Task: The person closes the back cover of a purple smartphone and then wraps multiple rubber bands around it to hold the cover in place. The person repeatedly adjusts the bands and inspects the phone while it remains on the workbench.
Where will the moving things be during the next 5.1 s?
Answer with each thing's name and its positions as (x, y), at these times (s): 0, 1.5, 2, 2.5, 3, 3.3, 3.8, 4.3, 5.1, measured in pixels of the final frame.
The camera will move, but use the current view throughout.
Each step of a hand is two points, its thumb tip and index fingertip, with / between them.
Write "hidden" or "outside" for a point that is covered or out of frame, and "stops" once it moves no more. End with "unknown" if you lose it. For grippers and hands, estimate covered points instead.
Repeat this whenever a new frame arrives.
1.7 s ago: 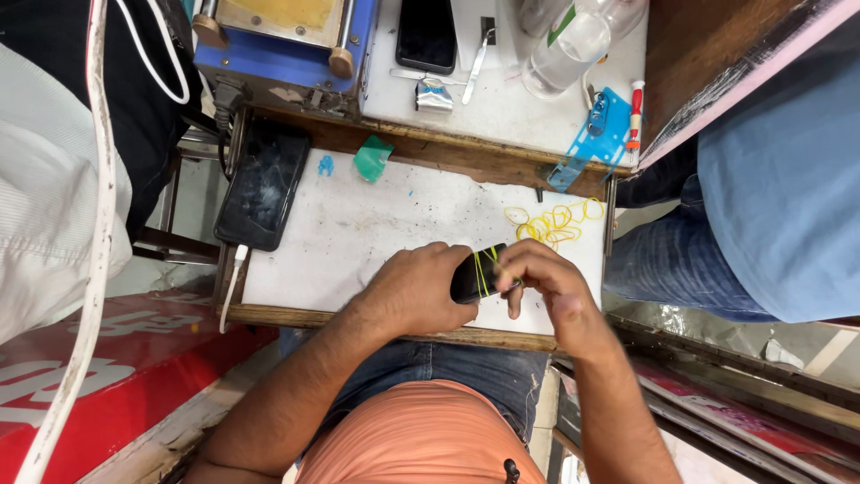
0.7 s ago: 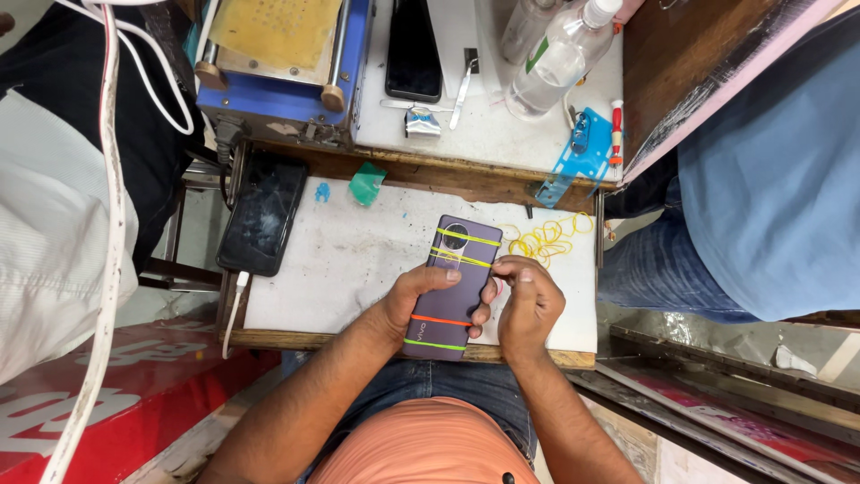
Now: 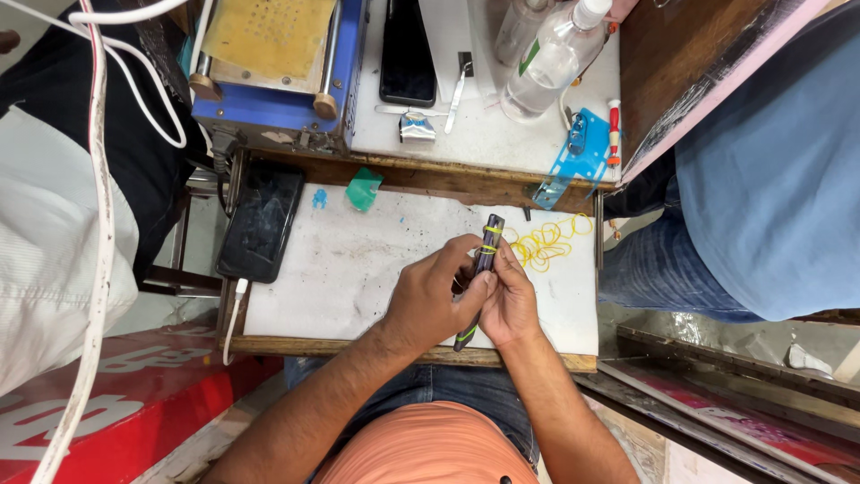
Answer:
purple smartphone: (478, 280) (473, 277) (477, 289) (474, 288) (482, 289) (479, 287) (468, 291) (473, 304) (460, 319)
yellow rubber band: (488, 249) (488, 250) (494, 260) (495, 258) (484, 263) (479, 274) (512, 279) (521, 295) (459, 366)
left hand: (487, 276)/(477, 238) (449, 293)/(464, 268) (452, 299)/(473, 283) (447, 296)/(478, 280) (461, 314)/(480, 285) (462, 320)/(475, 286) (443, 312)/(443, 260) (452, 321)/(445, 256) (463, 309)/(449, 240)
right hand: (499, 252)/(487, 234) (525, 249)/(526, 221) (533, 251)/(533, 230) (498, 290)/(538, 225) (503, 320)/(487, 286) (509, 321)/(499, 283) (506, 305)/(519, 281) (489, 310)/(509, 281) (481, 315)/(456, 292)

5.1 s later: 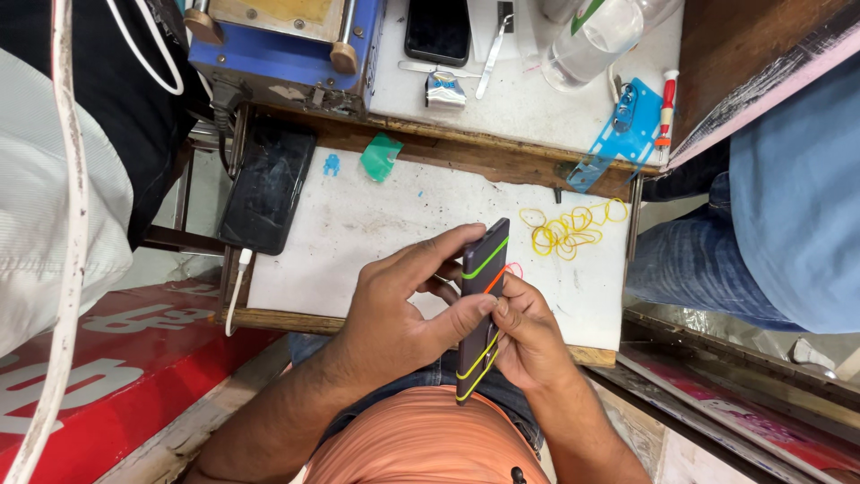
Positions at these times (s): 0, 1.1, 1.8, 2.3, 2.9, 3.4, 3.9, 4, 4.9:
purple smartphone: (481, 309) (477, 318) (469, 249) (428, 234) (440, 243) (479, 265) (487, 305) (479, 335) (506, 290)
yellow rubber band: (477, 360) (466, 378) (448, 292) (416, 276) (426, 283) (460, 310) (452, 350) (433, 359) hidden
yellow rubber band: (615, 210) (615, 210) (615, 210) (615, 210) (612, 217) (533, 279) (552, 279) (557, 279) (506, 272)
left hand: (489, 303)/(478, 225) (486, 275)/(492, 224) (448, 269)/(452, 254) (417, 251)/(422, 236) (427, 257)/(433, 242) (463, 278)/(477, 252) (461, 317)/(489, 295) (459, 340)/(475, 324) (469, 292)/(486, 283)
right hand: (502, 304)/(475, 276) (498, 312)/(468, 287) (484, 257)/(477, 241) (564, 269)/(569, 259) (610, 225)/(616, 218) (546, 279)/(537, 278) (507, 293)/(509, 278) (605, 250)/(552, 270) (624, 295)/(551, 230)

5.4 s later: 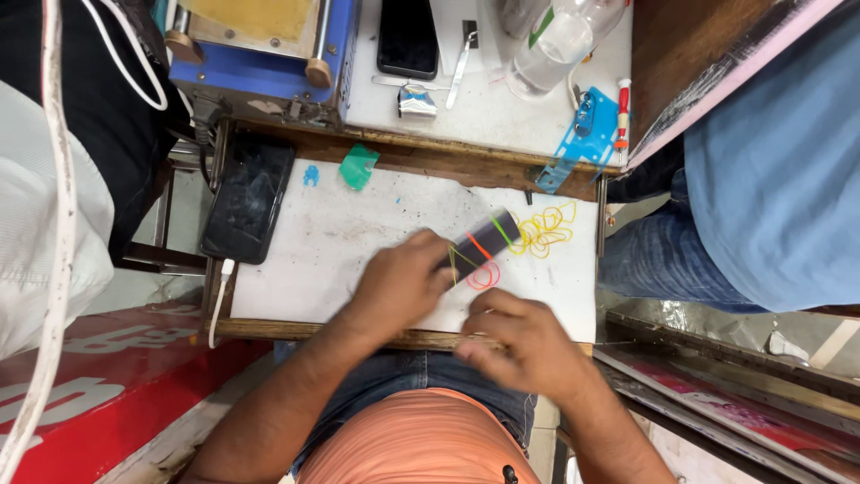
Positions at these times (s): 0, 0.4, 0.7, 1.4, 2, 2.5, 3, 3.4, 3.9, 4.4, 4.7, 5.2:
purple smartphone: (464, 255) (470, 244) (475, 252) (493, 254) (478, 234) (472, 242) (476, 237) (487, 249) (479, 262) (437, 241) (432, 250) (422, 252)
yellow rubber band: hidden hidden hidden hidden (458, 281) (453, 290) (458, 286) (443, 269) (448, 272) (432, 214) (435, 216) (424, 222)
yellow rubber band: (453, 266) (495, 238) (459, 274) (544, 255) (474, 232) (469, 238) (465, 243) (481, 249) (490, 256) (455, 243) (440, 257) (431, 264)
left hand: (444, 269)/(448, 255) (451, 264)/(451, 243) (456, 275)/(457, 259) (467, 271)/(482, 251) (460, 256)/(449, 214) (450, 249)/(431, 218) (456, 248)/(431, 220) (455, 275)/(449, 251) (450, 276)/(443, 254) (444, 236)/(431, 195) (424, 247)/(430, 220) (418, 254)/(418, 220)
right hand: (480, 347)/(482, 330) (642, 240)/(567, 211) (524, 309)/(507, 278) (644, 264)/(534, 229) (511, 248)/(511, 237) (507, 268)/(512, 261) (512, 270)/(525, 242) (499, 259)/(503, 234) (496, 272)/(515, 240) (453, 287)/(449, 267) (476, 285)/(456, 277) (545, 253)/(545, 244)

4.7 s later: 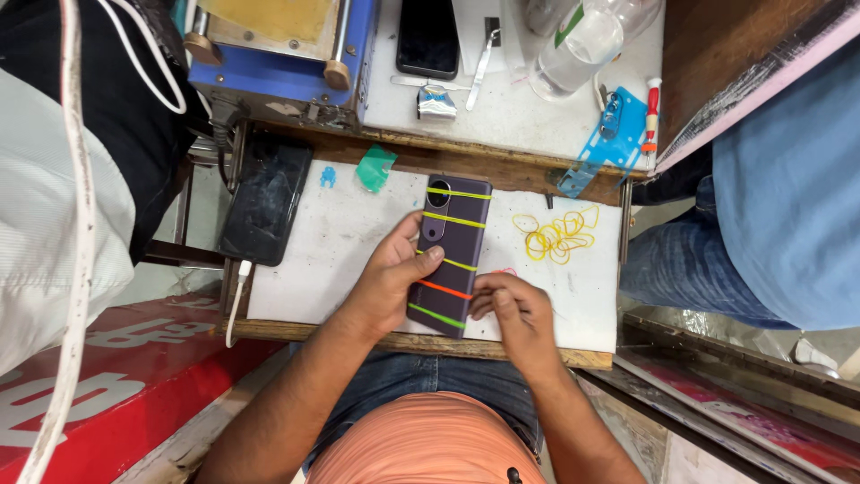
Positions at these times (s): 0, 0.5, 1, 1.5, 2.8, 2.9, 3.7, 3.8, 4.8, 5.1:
purple smartphone: (449, 254) (438, 256) (429, 253) (426, 253) (399, 276) (400, 277) (411, 278) (413, 279) (411, 271) (429, 235)
yellow rubber band: (453, 219) (441, 226) (432, 226) (429, 223) (401, 243) (401, 244) (412, 251) (414, 252) (414, 245) (432, 236)
yellow rubber band: (457, 263) (447, 270) (442, 267) (441, 264) (400, 282) (400, 283) (410, 289) (412, 289) (410, 282) (421, 260)
yellow rubber band: (589, 216) (589, 216) (589, 216) (591, 226) (536, 264) (535, 264) (509, 279) (506, 282) (499, 291) (495, 285)
left hand: (441, 252)/(447, 223) (434, 259)/(435, 223) (432, 257)/(431, 225) (430, 256)/(431, 229) (359, 227)/(427, 218) (360, 230)/(429, 225) (369, 235)/(439, 227) (370, 236)/(440, 228) (378, 238)/(441, 230) (438, 269)/(441, 217)
right hand: (493, 291)/(473, 281) (565, 259)/(566, 249) (566, 256)/(569, 245) (594, 232)/(597, 223) (540, 275)/(537, 273) (539, 276)/(536, 274) (517, 290)/(514, 288) (514, 292)/(511, 290) (510, 289)/(505, 289) (512, 284)/(508, 285)

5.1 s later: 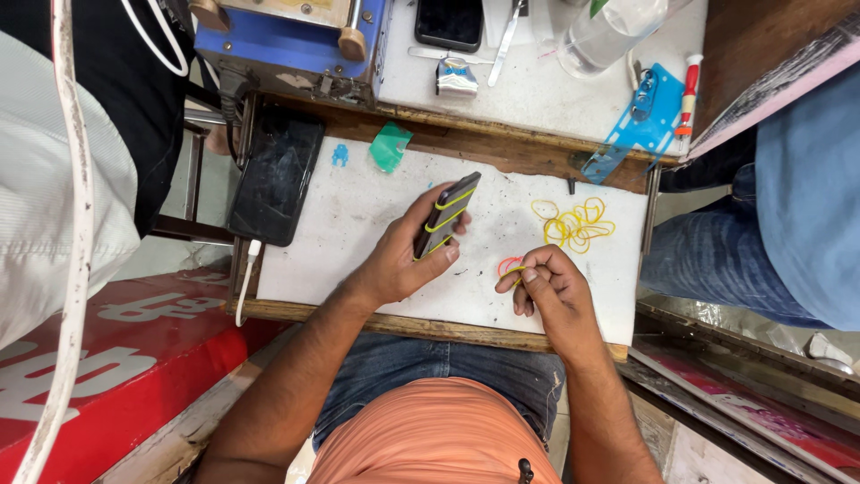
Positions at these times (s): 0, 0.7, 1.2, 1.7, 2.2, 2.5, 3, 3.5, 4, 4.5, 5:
purple smartphone: (445, 218) (475, 268) (487, 303) (430, 236) (469, 239) (488, 278) (451, 251) (484, 249) (486, 287) (495, 246) (475, 247)
yellow rubber band: (447, 219) (484, 262) (499, 302) (431, 218) (440, 224) (445, 227) (454, 233) (477, 260) (498, 283) (497, 242) (483, 239)
yellow rubber band: (512, 272) (508, 275) (463, 301) (526, 240) (457, 261) (500, 264) (480, 257) (473, 275) (478, 288) (484, 254) (471, 254)
left hand: (454, 253)/(457, 199) (487, 300)/(503, 272) (480, 341)/(481, 288) (434, 272)/(474, 238) (465, 280)/(478, 246) (485, 309)/(512, 258) (454, 290)/(487, 258) (481, 288)/(480, 261) (470, 314)/(497, 246) (485, 290)/(475, 208) (488, 285)/(496, 224)
right hand: (529, 270)/(524, 272) (532, 266)/(523, 268) (633, 261)/(593, 261) (707, 243)/(685, 259) (559, 308)/(553, 289) (683, 230)/(619, 198) (673, 260)/(618, 257) (523, 329)/(513, 314) (551, 310)/(522, 258) (473, 311)/(490, 280) (495, 298)/(507, 254)

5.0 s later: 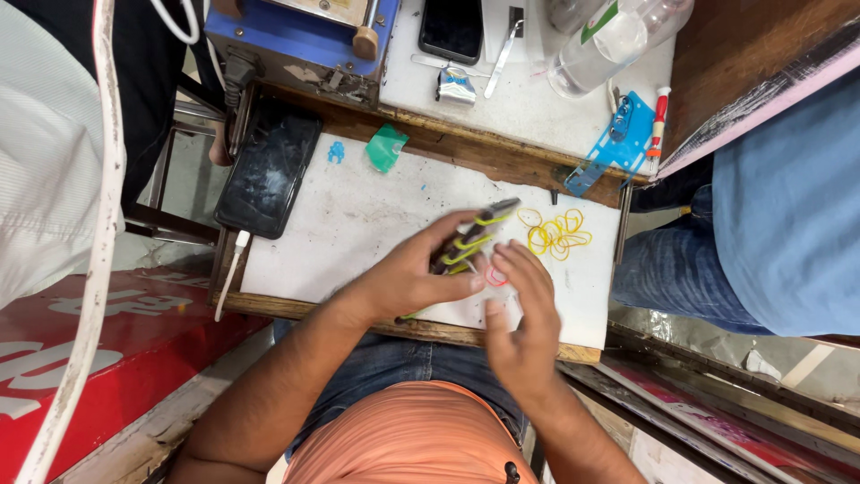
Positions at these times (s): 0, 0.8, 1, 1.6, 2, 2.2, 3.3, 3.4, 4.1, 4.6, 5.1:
purple smartphone: (464, 249) (445, 277) (457, 280) (461, 283) (461, 283) (462, 282) (457, 282) (457, 283) (490, 253) (503, 299) (504, 303)
yellow rubber band: (472, 242) (449, 247) (460, 258) (463, 266) (464, 263) (466, 263) (459, 260) (458, 259) (505, 246) (514, 278) (508, 288)
yellow rubber band: hidden (445, 294) (464, 300) (470, 302) (470, 300) (471, 298) (462, 304) (463, 304) (469, 265) (504, 316) (503, 321)
yellow rubber band: (460, 255) (447, 263) (455, 273) (461, 278) (461, 276) (462, 275) (454, 276) (454, 276) (491, 259) (504, 290) (498, 295)
left hand: (477, 285)/(483, 229) (405, 265)/(490, 278) (436, 295)/(490, 289) (453, 312)/(497, 280) (454, 314)/(496, 281) (456, 313)/(496, 282) (431, 298)/(490, 299) (431, 297)/(490, 299) (489, 292)/(489, 206) (495, 295)/(486, 262) (494, 302)/(477, 271)
right hand: (483, 298)/(495, 256) (527, 296)/(502, 270) (513, 298)/(494, 278) (515, 298)/(505, 271) (509, 301)/(500, 271) (514, 295)/(501, 274) (522, 305)/(505, 283) (522, 305)/(504, 287) (532, 263)/(524, 227) (539, 284)/(548, 236) (523, 300)/(552, 237)

